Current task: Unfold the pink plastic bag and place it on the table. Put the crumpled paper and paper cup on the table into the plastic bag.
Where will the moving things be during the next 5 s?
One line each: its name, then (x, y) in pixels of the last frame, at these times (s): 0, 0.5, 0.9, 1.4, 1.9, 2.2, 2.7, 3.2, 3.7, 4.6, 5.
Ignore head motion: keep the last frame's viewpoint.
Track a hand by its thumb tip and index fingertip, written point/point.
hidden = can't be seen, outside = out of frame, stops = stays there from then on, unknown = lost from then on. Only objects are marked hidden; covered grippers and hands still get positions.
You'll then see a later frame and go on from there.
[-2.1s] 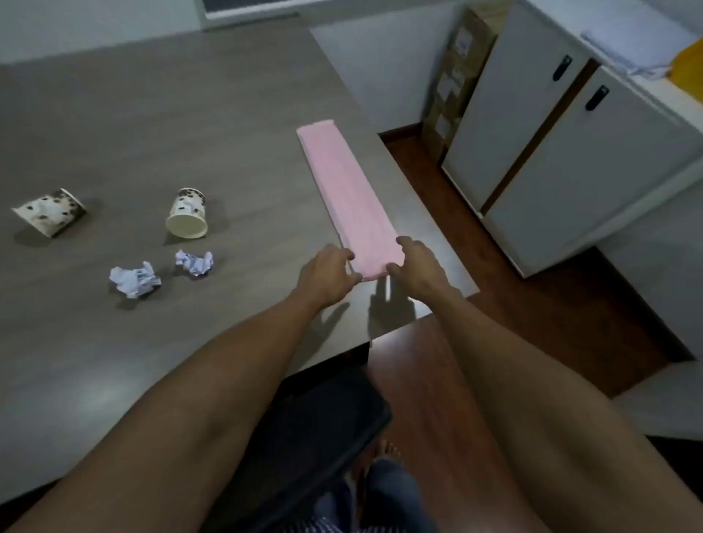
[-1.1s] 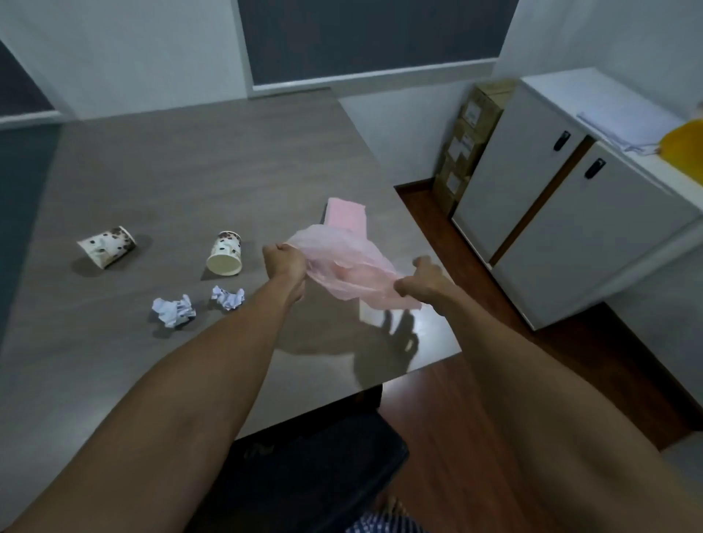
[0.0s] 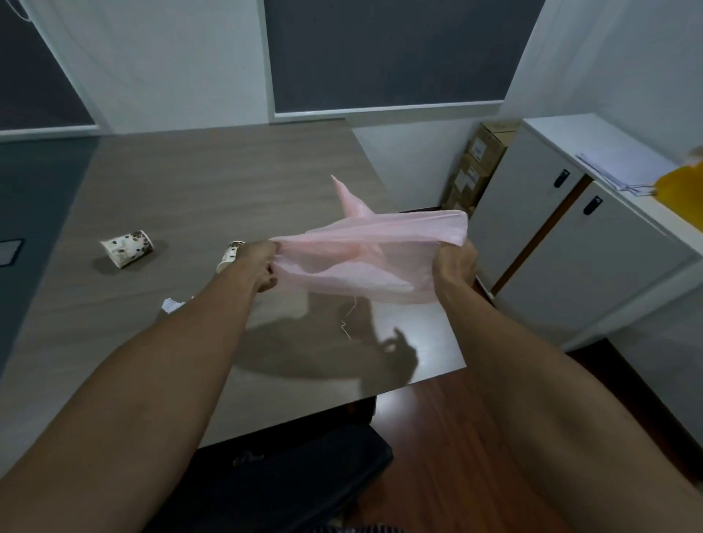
pink plastic bag: (368, 253) (354, 256) (349, 259) (370, 300) (355, 273) (336, 279) (337, 280) (337, 276) (354, 194) (225, 252) (21, 270)
left hand: (284, 254)/(286, 250) (277, 239)/(289, 236) (271, 241)/(283, 249) (319, 254)/(326, 249) (297, 223)/(305, 225) (261, 240)/(252, 222) (287, 261)/(268, 230) (285, 308)/(272, 225) (287, 245)/(291, 187) (140, 280)/(98, 202) outside
right hand: (457, 232)/(450, 240) (440, 253)/(429, 245) (435, 240)/(421, 235) (424, 253)/(407, 260) (396, 283)/(432, 267) (418, 271)/(418, 256) (418, 263)/(414, 248) (399, 263)/(408, 245) (401, 247)/(402, 200) (308, 271)/(294, 195) (151, 257)/(120, 189)

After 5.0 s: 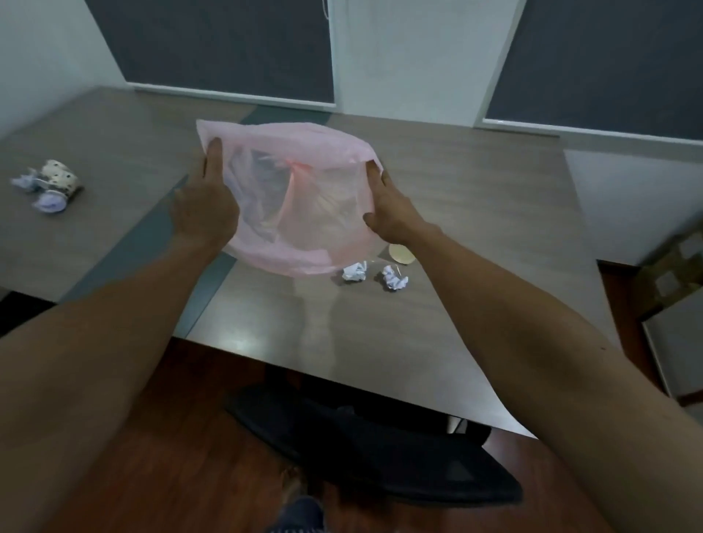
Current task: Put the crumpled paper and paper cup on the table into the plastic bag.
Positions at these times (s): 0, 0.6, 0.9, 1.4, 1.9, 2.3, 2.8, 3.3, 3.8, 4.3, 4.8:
pink plastic bag: (297, 198) (261, 240) (264, 238) (276, 239) (283, 248) (284, 242) (291, 244) (289, 245) (280, 241) (276, 244) (264, 231)
crumpled white paper ball: (354, 271) (354, 271) (360, 254) (284, 269) stops
small crumpled paper ball: (394, 279) (394, 279) (394, 279) (394, 279) (363, 255) (299, 257) stops
patterned paper cup: (402, 253) (402, 253) (402, 253) (402, 253) (402, 253) (402, 253) (402, 239) (319, 241) (278, 231) stops
patterned paper cup: (330, 203) (330, 203) (330, 203) (330, 203) (330, 203) (330, 203) (330, 203) (330, 203) (330, 203) (325, 202) (281, 223)
left hand: (217, 191)/(211, 140) (233, 242)/(236, 205) (241, 237)/(243, 200) (248, 221)/(249, 189) (247, 219)/(263, 211) (264, 206)/(269, 191) (271, 207)/(275, 190) (268, 206)/(274, 188) (250, 209)/(256, 190) (250, 217)/(256, 200) (238, 196)/(248, 178)
right hand: (368, 217)/(370, 158) (336, 265)/(348, 239) (349, 260)/(352, 248) (361, 260)/(370, 245) (349, 253)/(360, 248) (322, 227)/(334, 235) (392, 257)/(415, 235) (334, 232)/(330, 240) (333, 194)/(331, 195) (324, 204)/(324, 200) (280, 229)/(284, 225)

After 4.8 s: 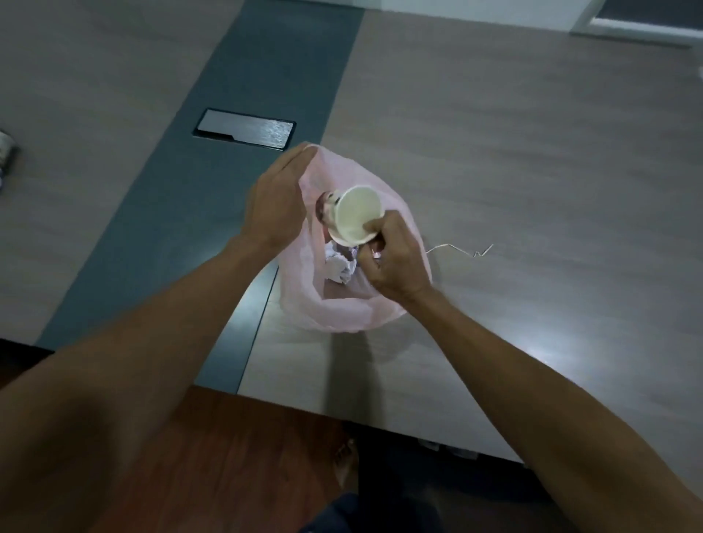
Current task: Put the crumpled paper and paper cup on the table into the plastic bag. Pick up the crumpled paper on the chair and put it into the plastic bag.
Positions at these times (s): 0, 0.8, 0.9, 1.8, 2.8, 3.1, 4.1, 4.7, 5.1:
pink plastic bag: (343, 242) (339, 250) (342, 245) (652, 285) (678, 336) outside stops
patterned paper cup: (350, 214) (651, 366) stops
black mesh office chair: (445, 489) (445, 489) (445, 489) (445, 489) (445, 489) (445, 489) (486, 513) outside outside
left hand: (295, 184)/(308, 152) (279, 220)/(287, 164) (275, 215)/(292, 157) (618, 265)/(682, 182) (665, 349)/(667, 289) (608, 395)/(597, 349) outside outside outside
right hand: (370, 240)/(374, 231) (412, 229)/(410, 240) (426, 218)/(421, 230) outside outside outside outside outside outside

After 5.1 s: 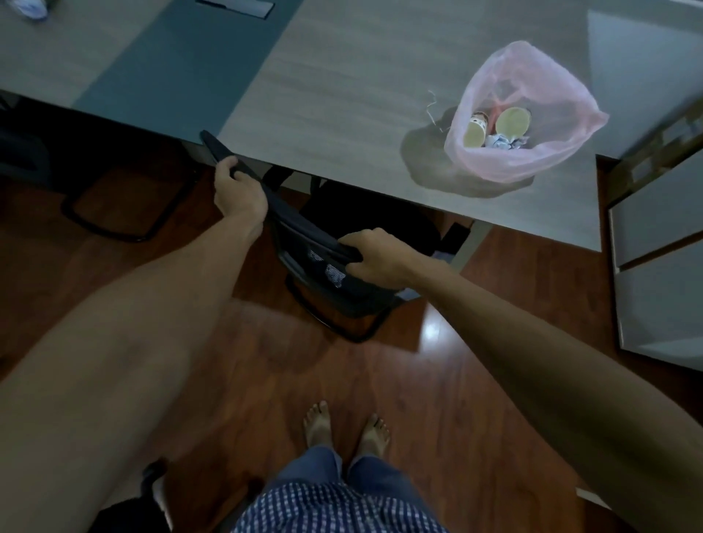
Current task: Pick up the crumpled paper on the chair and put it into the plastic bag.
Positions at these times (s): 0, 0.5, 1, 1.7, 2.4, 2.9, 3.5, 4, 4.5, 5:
black mesh office chair: (335, 247) (262, 233) (250, 238) (274, 234) stops
crumpled white paper wad: hidden hidden hidden (279, 276) (279, 276) (282, 268) (299, 179) (435, 110) (498, 118) (495, 162)
large crumpled paper wad: hidden (275, 244) (275, 244) (275, 244) (275, 244) (287, 239) (347, 148) (507, 101) (546, 115) (535, 153)
left hand: (232, 176)/(237, 159) (153, 149)/(167, 137) (145, 146)/(152, 131) (266, 212)/(252, 200) (297, 273)/(266, 269) (291, 270)/(278, 262) (311, 185)/(295, 165) (448, 117)/(437, 103) (519, 122)/(508, 96) (507, 111)/(507, 103)
right hand: (347, 265)/(339, 258) (208, 289)/(217, 253) (219, 267)/(225, 253) (339, 210)/(336, 210) (291, 252)/(277, 229) (297, 246)/(292, 239) (355, 164)/(358, 162) (503, 120)/(513, 117) (543, 124)/(553, 124) (554, 106)/(551, 108)

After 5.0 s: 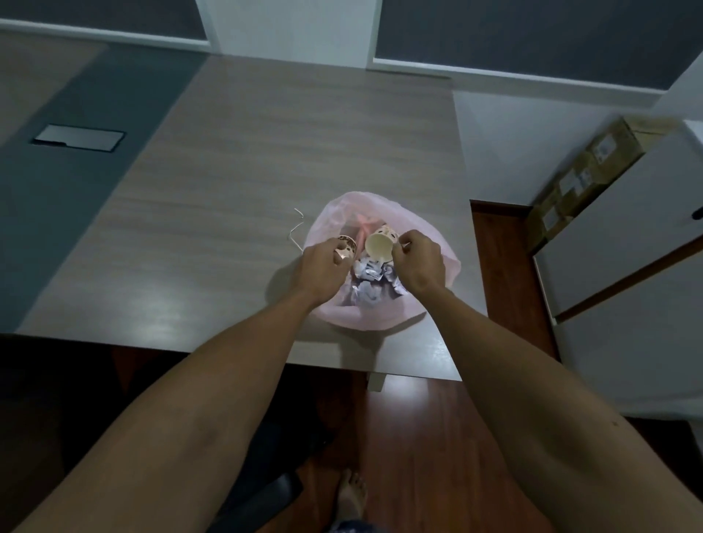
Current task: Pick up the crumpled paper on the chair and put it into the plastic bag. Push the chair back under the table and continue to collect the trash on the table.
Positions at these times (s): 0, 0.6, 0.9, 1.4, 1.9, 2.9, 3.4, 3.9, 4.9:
black mesh office chair: (247, 451) (247, 451) (247, 451) (37, 524) (45, 505) (139, 485) (201, 437) (232, 414) (263, 419)
left hand: (347, 261)/(347, 249) (134, 312)/(139, 296) outside outside outside outside (78, 453)/(63, 437) (146, 417)/(129, 396) (228, 367)/(225, 364)
right hand: (399, 245)/(400, 243) (270, 298)/(272, 300) (138, 395)/(149, 389) outside outside outside (252, 518)/(249, 511) (322, 465)/(315, 452) (372, 369)/(376, 355)

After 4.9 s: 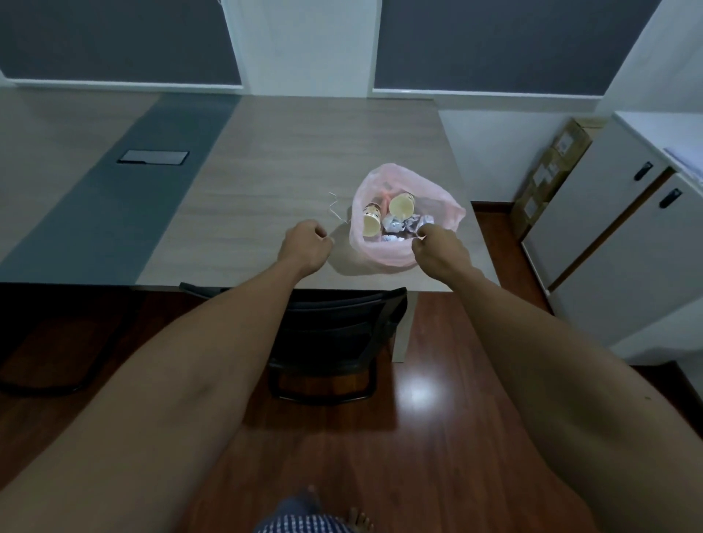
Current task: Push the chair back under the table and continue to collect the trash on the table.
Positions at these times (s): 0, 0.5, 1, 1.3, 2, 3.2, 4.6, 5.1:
pink plastic bag: (402, 215) (402, 215) (402, 214) (399, 211) (300, 165) outside outside outside
left hand: (330, 240)/(327, 240) (363, 205)/(363, 193) (366, 204)/(368, 186) (348, 198)/(357, 178) (240, 172)/(241, 136) outside outside outside
right hand: (418, 239)/(418, 238) (442, 217)/(451, 210) (441, 220)/(464, 222) (444, 218)/(444, 220) (344, 136)/(343, 153) outside outside outside

